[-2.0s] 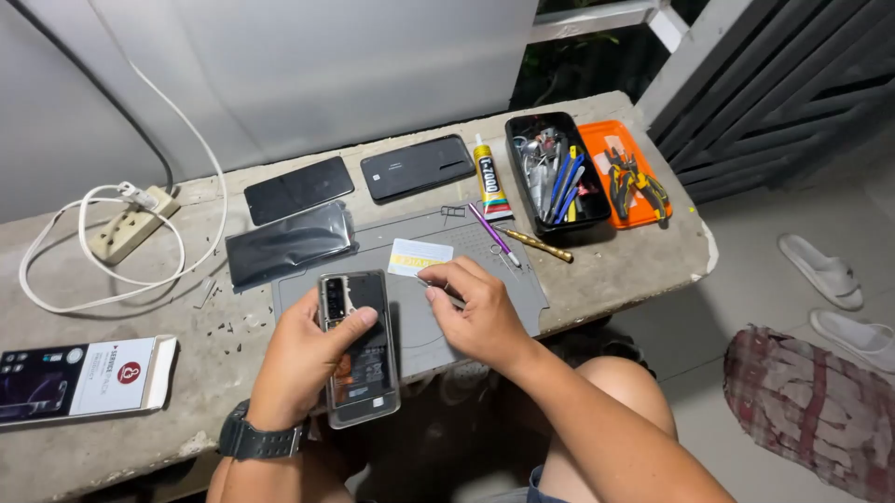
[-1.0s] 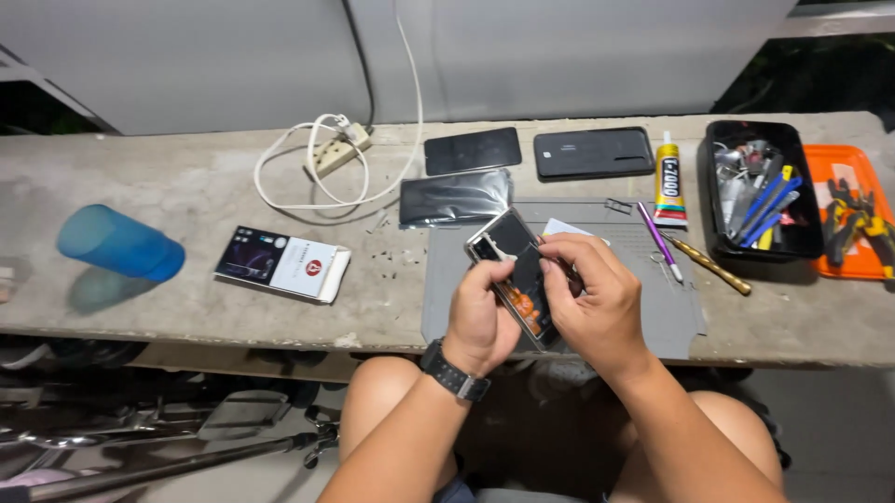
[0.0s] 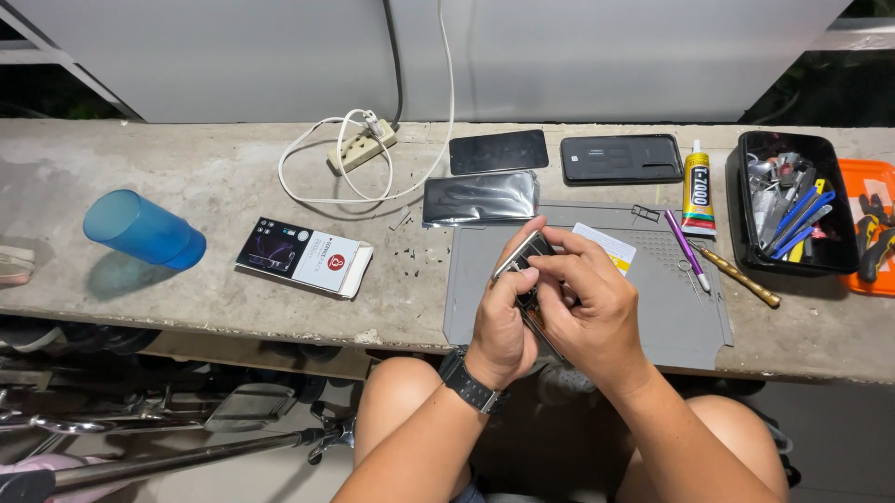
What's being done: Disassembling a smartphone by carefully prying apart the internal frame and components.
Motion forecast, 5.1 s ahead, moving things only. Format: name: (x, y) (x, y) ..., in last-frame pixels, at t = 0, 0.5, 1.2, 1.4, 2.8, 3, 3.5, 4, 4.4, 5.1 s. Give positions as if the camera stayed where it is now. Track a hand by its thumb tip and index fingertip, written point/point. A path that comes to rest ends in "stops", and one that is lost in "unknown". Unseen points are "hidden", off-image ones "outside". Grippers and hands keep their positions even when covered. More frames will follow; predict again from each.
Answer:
opened smartphone with exposed battery: (536, 293) (545, 295) (548, 292) (551, 293) stops
left hand: (533, 272)/(540, 219) (543, 274)/(543, 224) (547, 272)/(549, 218) (555, 274)/(556, 225) stops
right hand: (547, 271)/(530, 264) (556, 273)/(542, 265) (559, 273)/(545, 264) (566, 270)/(553, 260) stops

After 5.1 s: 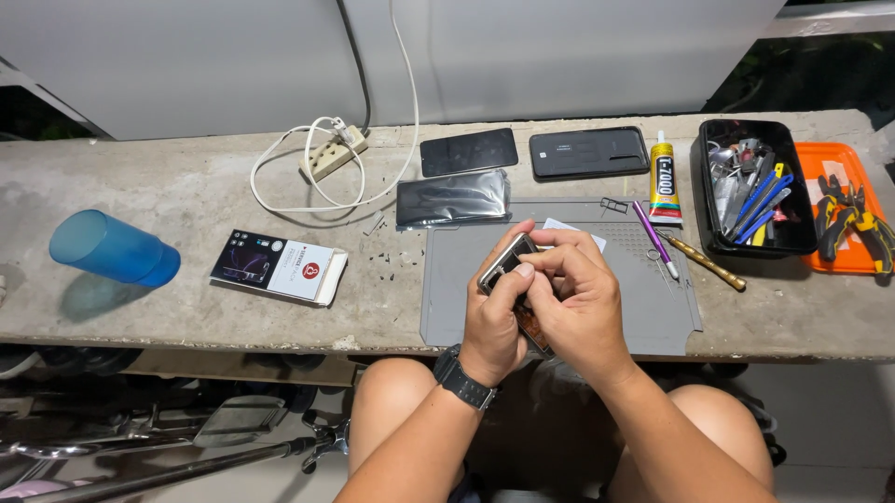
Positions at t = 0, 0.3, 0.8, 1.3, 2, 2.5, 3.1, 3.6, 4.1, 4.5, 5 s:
left hand: (528, 269)/(526, 223) (529, 267)/(527, 221) (532, 267)/(527, 220) (532, 269)/(529, 220) (531, 264)/(528, 220) (458, 243)/(520, 215) (461, 250)/(521, 219) (466, 250)/(527, 219) stops

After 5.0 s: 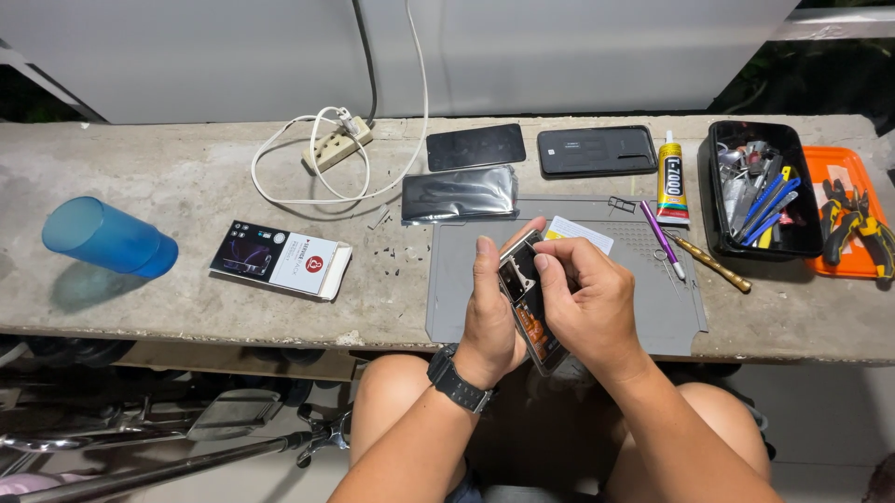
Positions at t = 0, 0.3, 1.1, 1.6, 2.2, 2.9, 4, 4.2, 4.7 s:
opened smartphone with exposed battery: (533, 300) (532, 301) (531, 301) (529, 303) (529, 304) (531, 304) (530, 304) (533, 306) (504, 304)
left hand: (479, 243)/(541, 218) (478, 244)/(537, 218) (475, 242)/(535, 216) (472, 240)/(534, 216) (474, 240)/(532, 220) (477, 242)/(528, 219) (479, 239)/(533, 218) (476, 239)/(536, 223) (444, 233)/(504, 224)
right hand: (545, 256)/(536, 253) (545, 252)/(535, 250) (537, 264)/(533, 252) (547, 250)/(533, 246) (543, 255)/(535, 252) (547, 254)/(536, 249) (547, 251)/(533, 249) (567, 243)/(548, 236) (575, 259)/(557, 257)

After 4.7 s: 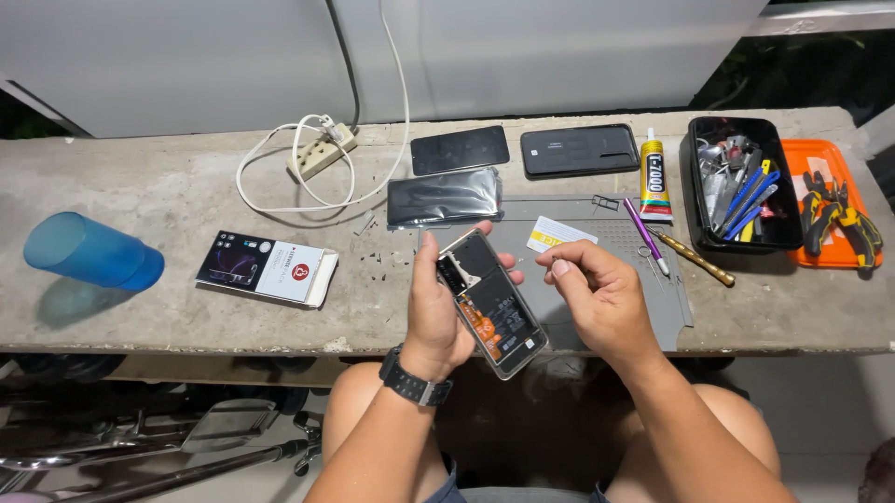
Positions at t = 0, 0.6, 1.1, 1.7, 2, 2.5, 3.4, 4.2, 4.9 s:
opened smartphone with exposed battery: (491, 305) (447, 303) (376, 317) (429, 325) (495, 313) (542, 324) (533, 329) stops
left hand: (427, 237)/(488, 226) (375, 243)/(439, 224) (290, 270)/(360, 242) (367, 260)/(429, 244) (477, 253)/(498, 231) (536, 257)/(559, 244) (500, 242)/(560, 251) stops
right hand: (558, 257)/(541, 256) (515, 263)/(505, 251) (465, 261)/(453, 268) (480, 256)/(455, 237) (518, 260)/(505, 245) (578, 267)/(565, 266) (568, 265)/(555, 267) stops

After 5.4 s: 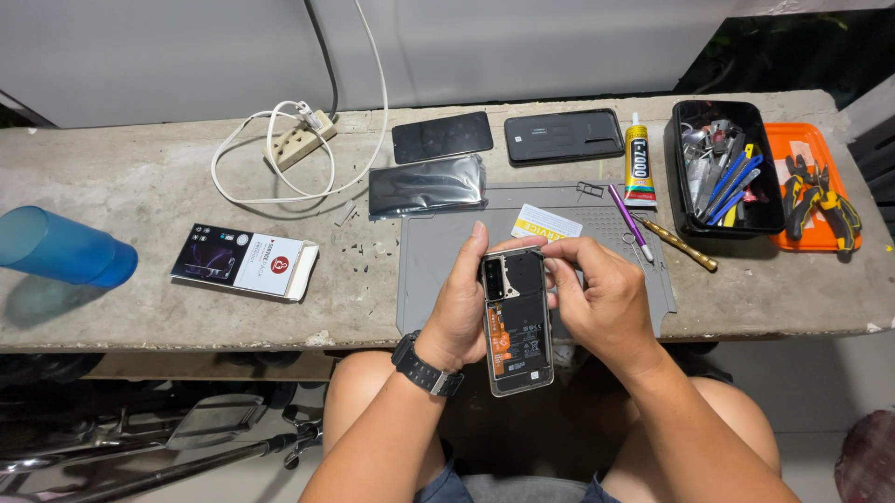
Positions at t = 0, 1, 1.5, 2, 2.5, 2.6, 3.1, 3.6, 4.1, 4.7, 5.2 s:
opened smartphone with exposed battery: (517, 321) (464, 294) (401, 311) (336, 338) (350, 342) (354, 343) (400, 324) (474, 297) (516, 291) (506, 293) (500, 295)
left hand: (480, 232)/(548, 244) (405, 210)/(476, 213) (326, 237)/(405, 228) (245, 272)/(333, 253) (268, 276)/(351, 262) (276, 274)/(358, 261) (359, 256)/(404, 247) (477, 249)/(476, 221) (513, 249)/(520, 218) (501, 253)/(506, 218) (500, 252)/(500, 220)
right hand: (557, 254)/(543, 254) (551, 253)/(536, 246) (478, 251)/(466, 253) (427, 266)/(416, 264) (413, 264)/(418, 269) (415, 266)/(413, 253) (452, 248)/(430, 236) (486, 252)/(476, 247) (527, 255)/(516, 251) (516, 259)/(504, 258) (515, 260)/(503, 256)

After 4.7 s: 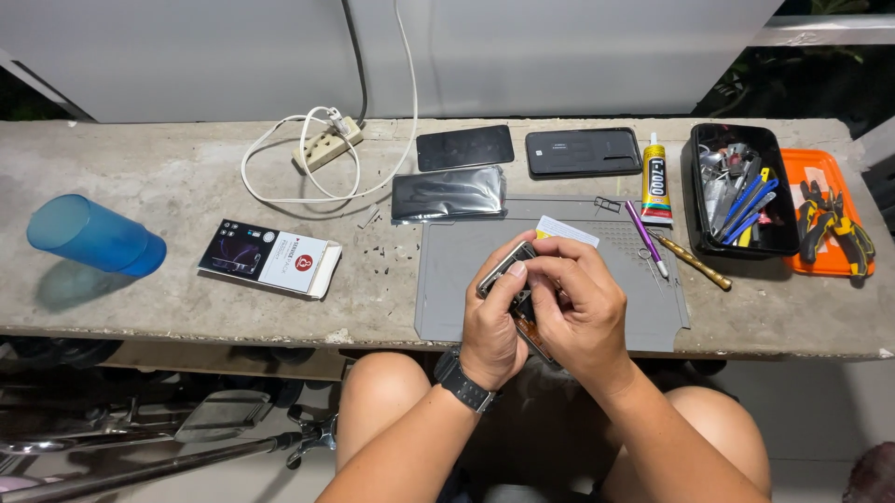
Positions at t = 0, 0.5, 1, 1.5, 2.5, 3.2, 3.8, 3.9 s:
left hand: (521, 263)/(526, 229) (521, 262)/(522, 231) (522, 264)/(523, 230) (533, 265)/(530, 233) (535, 263)/(532, 231) (533, 260)/(533, 230) (535, 262)/(530, 225) (508, 248)/(527, 226)
right hand: (537, 270)/(525, 267) (536, 270)/(524, 266) (535, 270)/(522, 268) (542, 271)/(529, 264) (538, 271)/(527, 266) (537, 270)/(527, 263) (550, 260)/(550, 239) (553, 257)/(555, 239)

